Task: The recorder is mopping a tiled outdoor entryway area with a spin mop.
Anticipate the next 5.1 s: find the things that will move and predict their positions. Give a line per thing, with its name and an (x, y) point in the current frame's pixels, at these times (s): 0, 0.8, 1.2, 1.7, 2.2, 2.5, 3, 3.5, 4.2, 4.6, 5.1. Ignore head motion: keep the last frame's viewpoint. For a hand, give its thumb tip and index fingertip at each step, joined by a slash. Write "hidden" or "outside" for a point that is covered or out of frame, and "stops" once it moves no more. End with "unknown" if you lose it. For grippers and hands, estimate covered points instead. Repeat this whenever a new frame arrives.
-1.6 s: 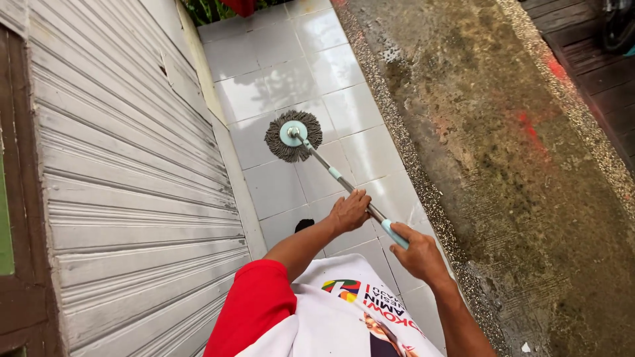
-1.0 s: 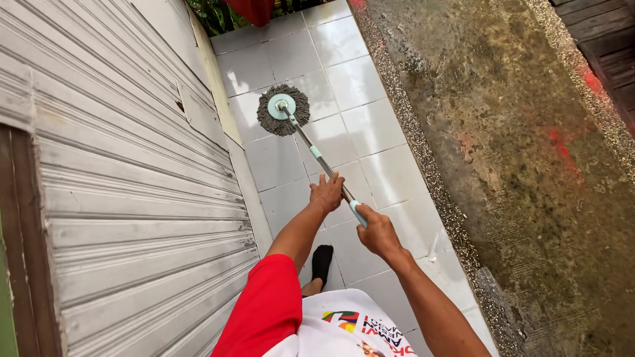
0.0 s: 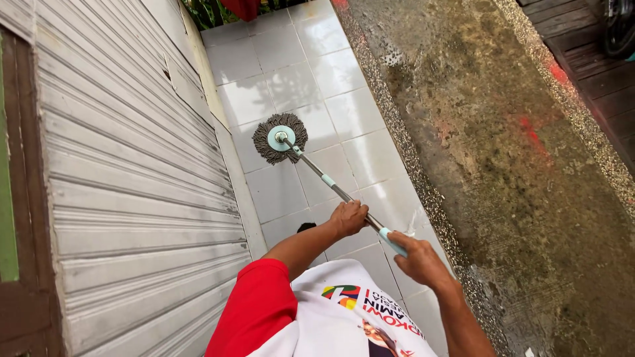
spin mop with gray head and light blue metal handle: (296, 150) (252, 117) (233, 100) (250, 122) (277, 162) (280, 166) (290, 181) (321, 212) (304, 199) (279, 166) (272, 159)
left hand: (366, 224)/(361, 213) (315, 188)/(314, 177) (293, 171)/(295, 159) (314, 194)/(315, 183) (345, 223)/(347, 215) (348, 231)/(347, 224) (366, 256)/(360, 243) (409, 287)/(400, 273) (379, 272)/(374, 257) (334, 241)/(334, 230) (321, 227)/(323, 218)
right hand: (403, 260)/(391, 240) (336, 216)/(328, 198) (305, 191)/(298, 174) (333, 220)/(324, 201) (382, 263)/(368, 242) (383, 277)/(367, 255) (400, 304)/(385, 281) (464, 340)/(446, 316) (418, 323)/(409, 298) (354, 286)/(349, 263) (343, 275)/(335, 253)

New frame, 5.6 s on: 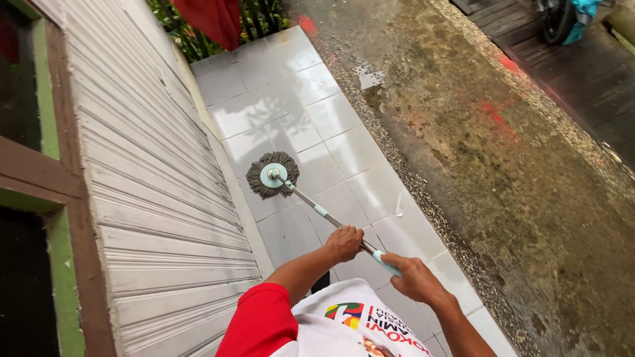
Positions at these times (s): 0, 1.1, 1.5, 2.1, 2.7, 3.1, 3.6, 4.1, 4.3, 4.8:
spin mop with gray head and light blue metal handle: (289, 184) (265, 145) (261, 134) (310, 175) (314, 167) (294, 134) (285, 126) (319, 136) (327, 146) (316, 144)
left hand: (364, 246)/(356, 237) (320, 207)/(324, 201) (315, 200)/(320, 194) (392, 254)/(396, 244) (379, 241)/(387, 233) (344, 205)/(353, 199) (335, 198)/(339, 181) (380, 210)/(378, 202) (393, 219)/(389, 213) (378, 212)/(375, 206)
right hand: (400, 282)/(383, 258) (343, 231)/(335, 213) (334, 218)/(328, 202) (423, 283)/(415, 260) (405, 269)/(401, 249) (355, 227)/(355, 209) (348, 214)/(348, 197) (404, 227)/(402, 211) (421, 241)/(418, 223) (401, 236)/(399, 218)

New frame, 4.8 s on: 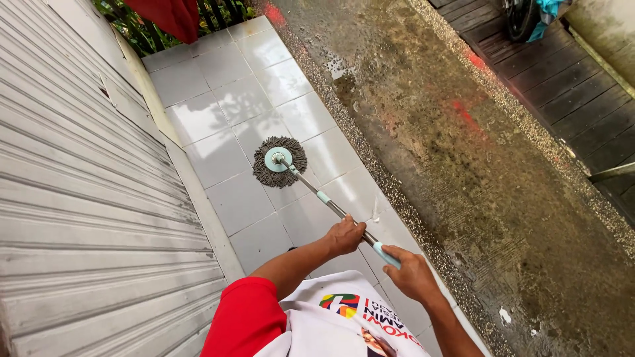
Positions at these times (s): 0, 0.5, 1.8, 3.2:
spin mop with gray head and light blue metal handle: (293, 170) (265, 139) (301, 182) (304, 168)
left hand: (362, 237)/(359, 231) (321, 208)/(323, 196) (371, 250)/(368, 241) (378, 249)/(375, 236)
right hand: (388, 270)/(385, 250) (335, 232)/(333, 214) (400, 283)/(397, 261) (397, 277)/(394, 253)

